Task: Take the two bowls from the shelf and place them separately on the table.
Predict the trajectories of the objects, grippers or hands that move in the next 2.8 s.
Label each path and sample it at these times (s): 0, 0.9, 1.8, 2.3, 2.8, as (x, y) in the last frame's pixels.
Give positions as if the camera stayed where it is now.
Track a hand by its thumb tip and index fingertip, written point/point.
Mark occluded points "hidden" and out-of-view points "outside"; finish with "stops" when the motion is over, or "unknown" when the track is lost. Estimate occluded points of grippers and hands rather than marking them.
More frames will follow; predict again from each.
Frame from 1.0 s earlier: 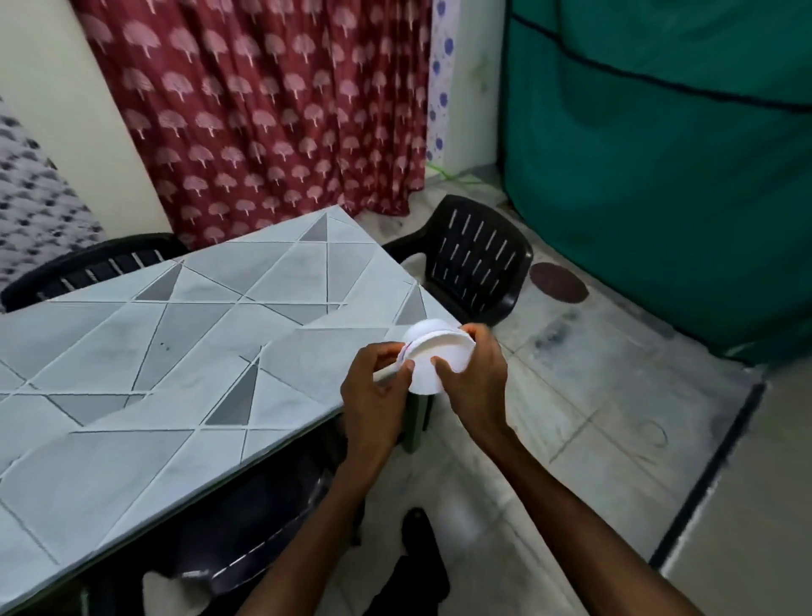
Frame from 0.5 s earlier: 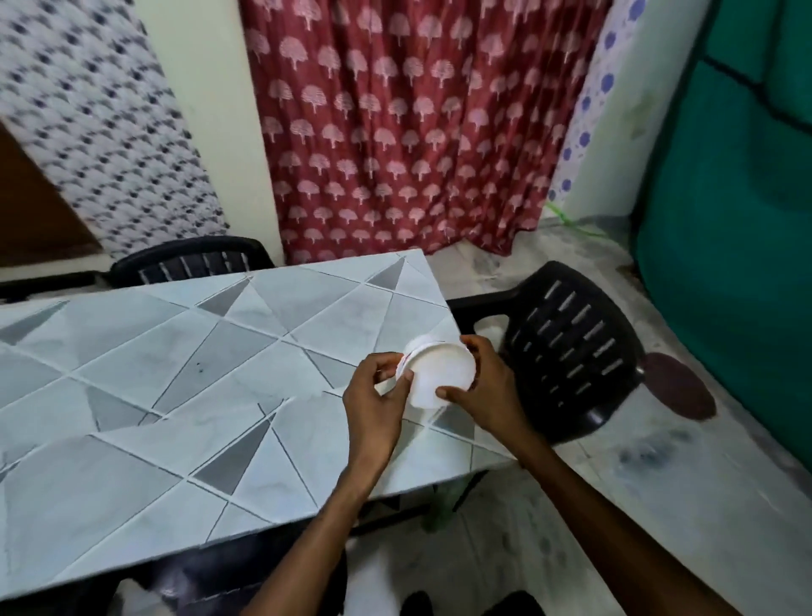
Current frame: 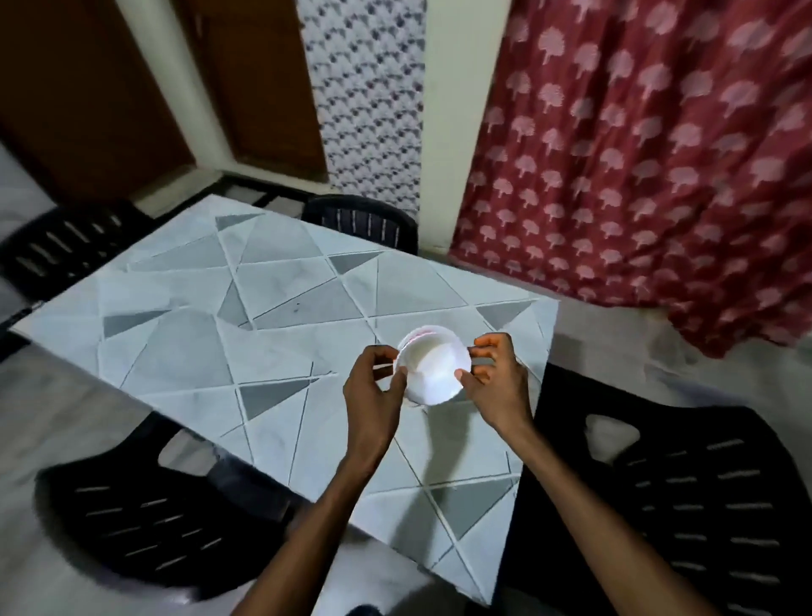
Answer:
small white bowl: (433, 368) (341, 339) (295, 308) (336, 308) (350, 332)
small white bowl: (430, 362) (340, 338) (294, 308) stops
left hand: (402, 367)/(398, 356) (308, 344)/(309, 338) (268, 305)/(278, 308) (273, 317)/(279, 310) (274, 320)/(274, 309)
right hand: (460, 378)/(478, 349) (369, 337)/(367, 329) (316, 307)/(313, 305) (354, 305)/(352, 305) (370, 325)/(368, 327)

